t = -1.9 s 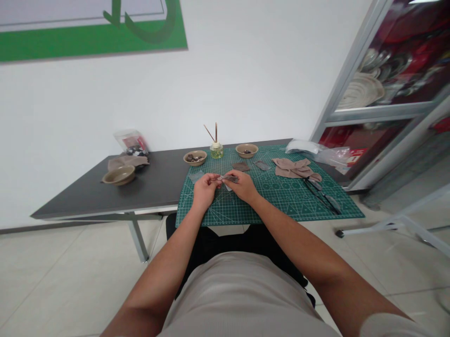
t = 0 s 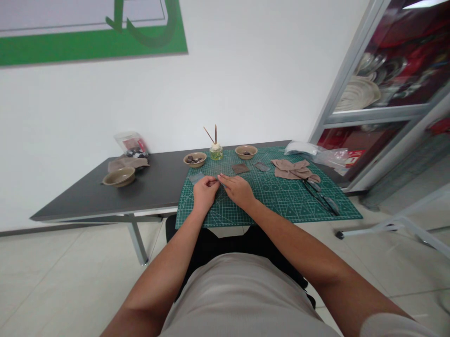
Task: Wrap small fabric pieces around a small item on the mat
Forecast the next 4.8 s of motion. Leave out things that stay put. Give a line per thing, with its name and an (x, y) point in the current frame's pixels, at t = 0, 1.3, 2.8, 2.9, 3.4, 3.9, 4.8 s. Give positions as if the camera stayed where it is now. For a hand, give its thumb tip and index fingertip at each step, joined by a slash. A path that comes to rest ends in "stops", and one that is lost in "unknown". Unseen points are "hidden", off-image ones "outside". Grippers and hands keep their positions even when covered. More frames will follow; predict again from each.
right hand: (226, 186)/(215, 178) (225, 185)/(218, 175) (225, 185)/(217, 176) (225, 185)/(217, 177) (226, 184)/(218, 175) (225, 185)/(219, 175) (228, 180)/(225, 169)

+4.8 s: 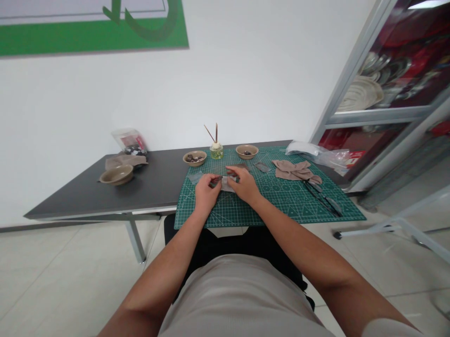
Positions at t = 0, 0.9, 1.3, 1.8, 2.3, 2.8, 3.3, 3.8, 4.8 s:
small dark bead-like item: (219, 181) (223, 189) (222, 189) (221, 188) (222, 188) (222, 187) hidden hidden hidden
left hand: (219, 181)/(219, 178) (224, 189)/(226, 186) (223, 191)/(225, 185) (221, 190)/(224, 185) stops
right hand: (228, 179)/(225, 169) (228, 187)/(228, 189) (227, 188)/(227, 189) (227, 187)/(227, 189) (227, 189)/(227, 190) (228, 188)/(228, 189) (224, 189)/(226, 191) stops

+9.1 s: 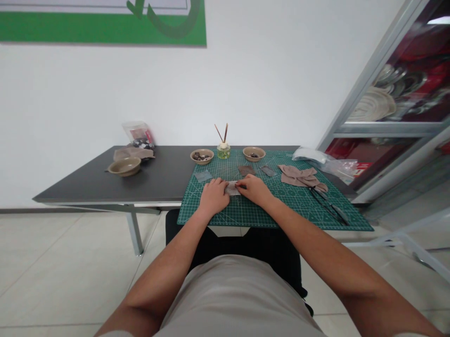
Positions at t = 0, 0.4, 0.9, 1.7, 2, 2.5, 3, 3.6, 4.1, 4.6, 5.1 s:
grey fabric square: (233, 188) (233, 188) (232, 189) (235, 187) (229, 187) (240, 170) (245, 172) (233, 169) stops
grey fabric square: (203, 176) (203, 176) (203, 176) (203, 176) (203, 176) (203, 176) (203, 176) (203, 176) (204, 174) (204, 171) (212, 170)
small dark bead-like item: hidden hidden (227, 188) (229, 186) (222, 183) (220, 180) (220, 182) (222, 183) (206, 177) stops
left hand: (225, 192)/(229, 186) (224, 192)/(229, 185) (225, 192)/(230, 186) (230, 189)/(231, 185) (225, 183)/(226, 180) (224, 182)/(224, 179) (222, 184)/(223, 180) (223, 184)/(226, 182) (209, 178)/(207, 178) stops
right hand: (237, 189)/(234, 189) (236, 191)/(234, 190) (235, 191)/(233, 192) (235, 186)/(235, 180) (232, 191)/(236, 185) (241, 170)/(239, 168) (244, 175)/(246, 176) (230, 169)/(230, 167) (204, 183)/(199, 176) (202, 181)/(200, 173) (210, 172)/(209, 167)

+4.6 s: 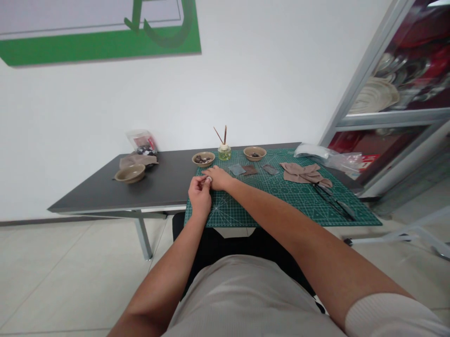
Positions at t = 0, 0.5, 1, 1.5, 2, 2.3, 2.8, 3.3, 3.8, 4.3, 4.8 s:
grey fabric square: (206, 173) (213, 172) (243, 173) (245, 178) (242, 175) (243, 173) (241, 177) (234, 182) (233, 179) (232, 181) (242, 177)
small dark bead-like item: (207, 179) (207, 178) (223, 181) (229, 179) (226, 178) (226, 177) (226, 178) (227, 181) (229, 181) (228, 182) (225, 178)
left hand: (209, 178)/(207, 179) (210, 179)/(208, 178) (226, 181)/(225, 179) (232, 179)/(229, 180) (230, 178)/(226, 176) (229, 177)/(225, 176) (230, 178)/(224, 178) (229, 183)/(229, 180) (229, 183)/(228, 183) (229, 183)/(229, 184) (227, 177)/(223, 178)
right hand: (205, 183)/(203, 175) (212, 174)/(211, 169) (239, 175)/(236, 169) (239, 181)/(238, 179) (237, 177)/(239, 172) (237, 173)/(239, 168) (236, 179)/(236, 177) (233, 187)/(226, 178) (234, 186)/(227, 177) (234, 187)/(226, 178) (239, 176)/(237, 177)

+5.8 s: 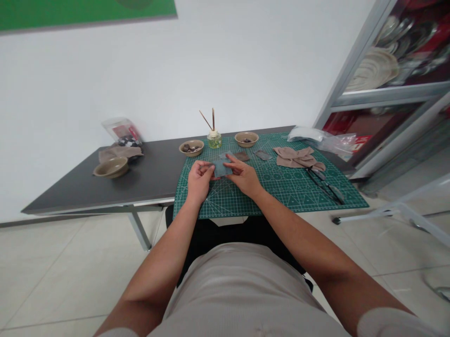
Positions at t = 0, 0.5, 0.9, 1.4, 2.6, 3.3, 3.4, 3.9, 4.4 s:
left hand: (215, 167)/(209, 166) (216, 167)/(212, 167) (220, 171)/(216, 171) (218, 172)/(217, 175) (219, 173)/(217, 174) (217, 171)/(213, 171) (214, 169)/(211, 167) (218, 172)/(217, 173) (218, 171)/(216, 170)

